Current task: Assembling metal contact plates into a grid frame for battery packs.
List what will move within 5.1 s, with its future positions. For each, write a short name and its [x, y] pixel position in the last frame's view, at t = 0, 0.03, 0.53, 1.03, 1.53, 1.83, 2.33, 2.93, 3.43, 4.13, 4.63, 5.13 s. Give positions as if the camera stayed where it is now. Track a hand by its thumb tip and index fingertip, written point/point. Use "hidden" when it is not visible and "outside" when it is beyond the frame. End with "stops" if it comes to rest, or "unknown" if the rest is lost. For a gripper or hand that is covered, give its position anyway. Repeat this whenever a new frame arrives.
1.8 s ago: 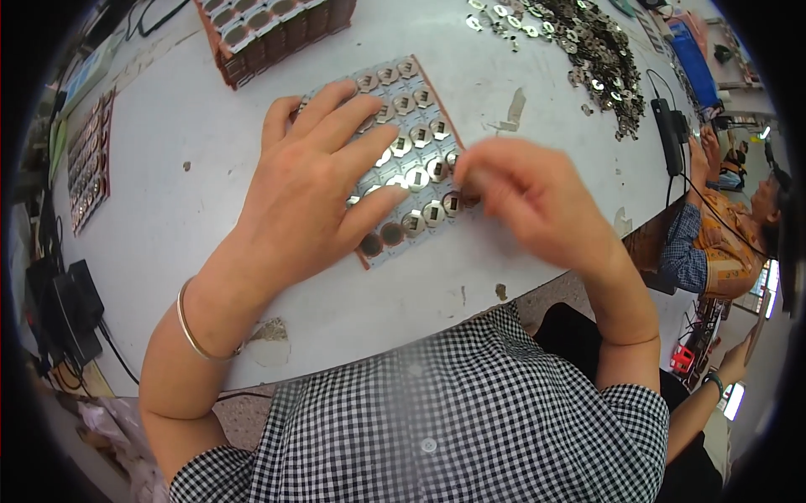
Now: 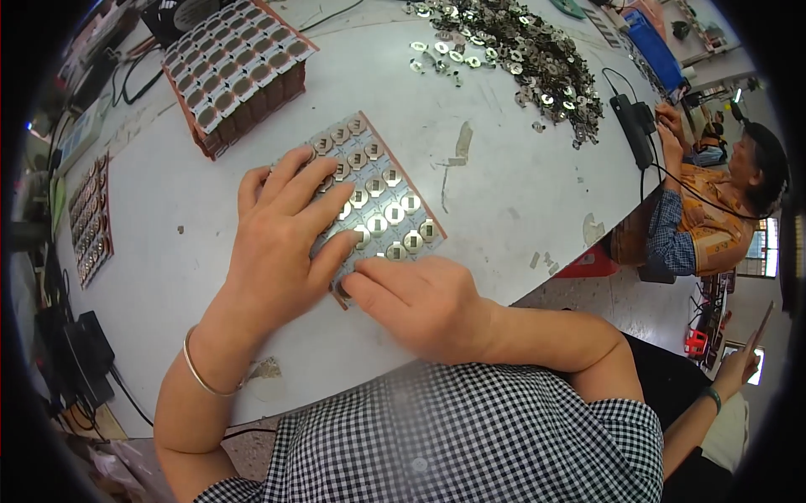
grid panel filled with silver contact plates: [355, 207] [355, 207] [355, 207] [355, 207] [355, 207] [355, 207] [355, 207] [355, 207] [350, 206] [362, 180] [335, 198] [294, 190]
silver metal contact plate: hidden hidden [451, 79] [487, 109] [487, 108] [447, 173] [341, 284] [342, 288] [341, 285] hidden hidden hidden
left hand: [340, 233]/[340, 185] [341, 233]/[341, 185] [341, 238]/[343, 188] [341, 234]/[344, 185] [335, 226]/[340, 176] [325, 213]/[329, 165] [332, 202]/[331, 161] [332, 220]/[332, 177] [330, 220]/[340, 174] [282, 180]/[268, 117] [282, 175]/[295, 135] [266, 176]/[284, 137]
right hand: [372, 303]/[353, 285] [373, 302]/[354, 283] [462, 86]/[456, 70] [491, 100]/[484, 90] [494, 112]/[483, 103] [455, 172]/[437, 157] [358, 280]/[341, 274] [361, 284]/[337, 275] [377, 270]/[353, 244] [435, 219]/[419, 192] [384, 296]/[373, 255] [368, 317]/[356, 276]

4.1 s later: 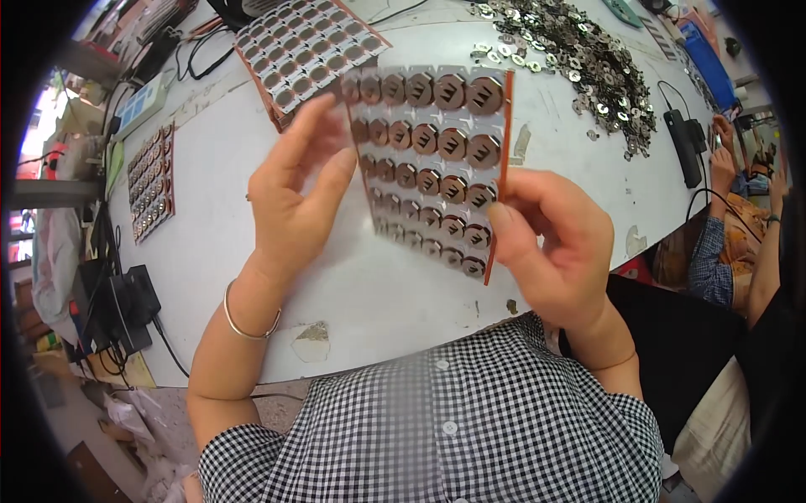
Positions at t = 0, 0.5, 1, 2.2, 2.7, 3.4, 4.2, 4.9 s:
grid panel filled with silver contact plates: [428, 170] [403, 183] [367, 172] [159, 174] [163, 166] [153, 169] stops
grid panel with bare brown pads: [306, 48] [306, 48] [306, 48] [306, 48] [303, 49] [411, 205] [453, 212] [453, 212]
silver metal contact plate: hidden hidden hidden hidden hidden hidden [528, 69] [491, 125]
left hand: [353, 162]/[343, 104] [353, 158]/[366, 122] [339, 157]/[357, 123] [186, 173]/[137, 159] [187, 176]/[142, 149] [414, 251]/[428, 202] [467, 286]/[485, 234] [486, 292]/[501, 229]
right hand: [490, 213]/[479, 186] [438, 275]/[434, 236] [422, 291]/[417, 252] [388, 105]/[382, 63] [348, 91]/[322, 49] [449, 298]/[444, 285] [529, 71]/[525, 69] [498, 124]/[489, 128]

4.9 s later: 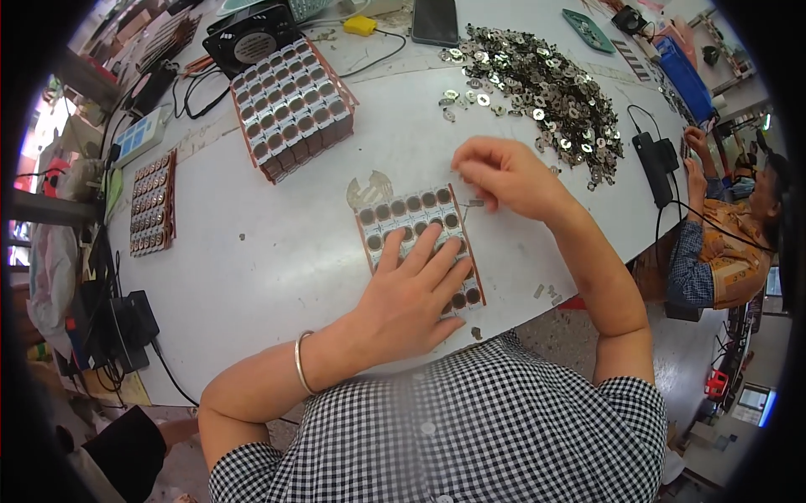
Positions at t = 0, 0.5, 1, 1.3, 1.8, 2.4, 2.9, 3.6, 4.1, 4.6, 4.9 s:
silver metal contact plate: [456, 170] [441, 192] [441, 194] [444, 196] [449, 196] [447, 199] [447, 199] [446, 198] outside hidden hidden
right hand: [462, 168]/[455, 172] [441, 192]/[444, 188] [448, 197]/[444, 179] [445, 203]/[439, 175] [450, 207]/[441, 170] [447, 209]/[444, 151] [449, 212]/[446, 151] [452, 203]/[450, 183] outside [465, 97]/[463, 88] [446, 120]/[443, 103]

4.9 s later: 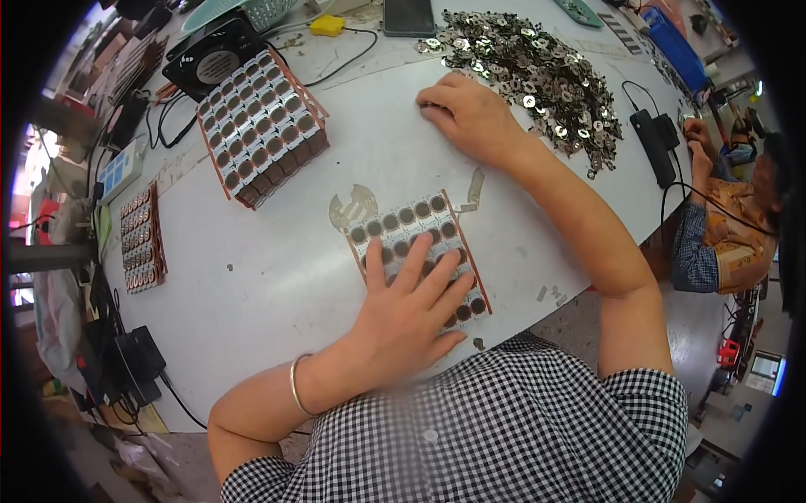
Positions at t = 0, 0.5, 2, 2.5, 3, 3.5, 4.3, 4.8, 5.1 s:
silver metal contact plate: hidden [494, 174] [436, 198] [435, 199] stops
silver metal contact plate: hidden hidden hidden hidden [493, 167] [493, 167] [495, 164] [514, 161] [432, 198]
right hand: [425, 116]/[420, 98] [500, 171]/[493, 161] [440, 195]/[439, 186] [439, 197]/[440, 192] [443, 207]/[430, 190] [452, 202]/[438, 181] [501, 164]/[499, 157] [518, 153]/[509, 148] [434, 192]/[424, 186]

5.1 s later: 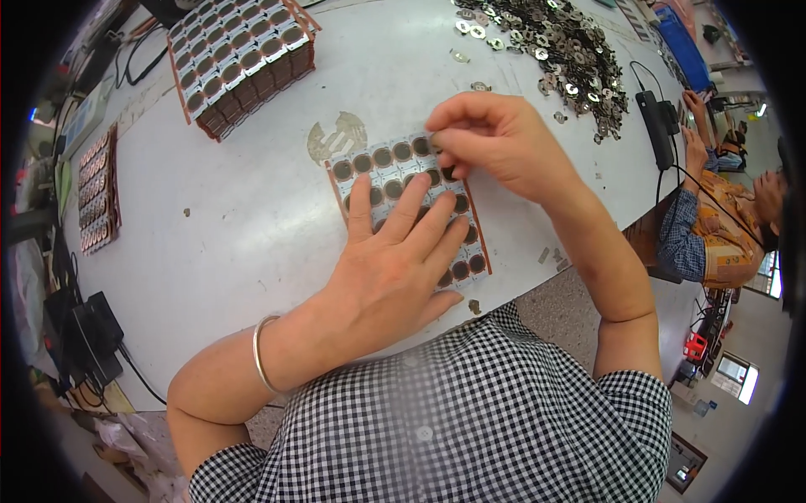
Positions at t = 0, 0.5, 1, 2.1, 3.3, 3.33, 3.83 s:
silver metal contact plate: [433, 138] [416, 145] [420, 144] [429, 148] stops
silver metal contact plate: [480, 87] [480, 87] [480, 87] [494, 92] [424, 148] [420, 150] [412, 153]
right hand: [439, 131]/[426, 124] [428, 139]/[423, 127] [428, 152]/[421, 129] [494, 89]/[486, 82] [425, 144]/[410, 138] [423, 143]/[408, 137] [417, 140]/[397, 125]

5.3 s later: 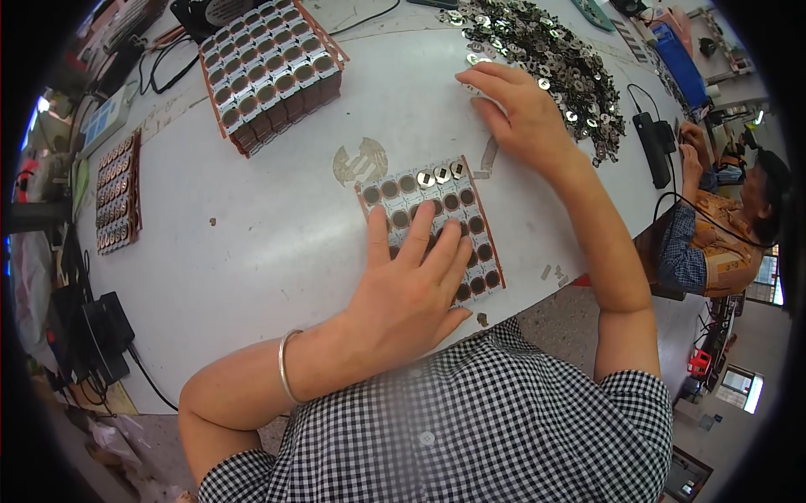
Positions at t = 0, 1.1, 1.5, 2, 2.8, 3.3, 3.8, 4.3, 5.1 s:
silver metal contact plate: [471, 88] [402, 183] [404, 186] [412, 181] stops
right hand: [473, 100]/[460, 77] [411, 181]/[407, 169] [414, 190]/[401, 175] [468, 53]/[471, 26] [431, 18]/[448, 11] [490, 91]/[494, 80] outside outside outside

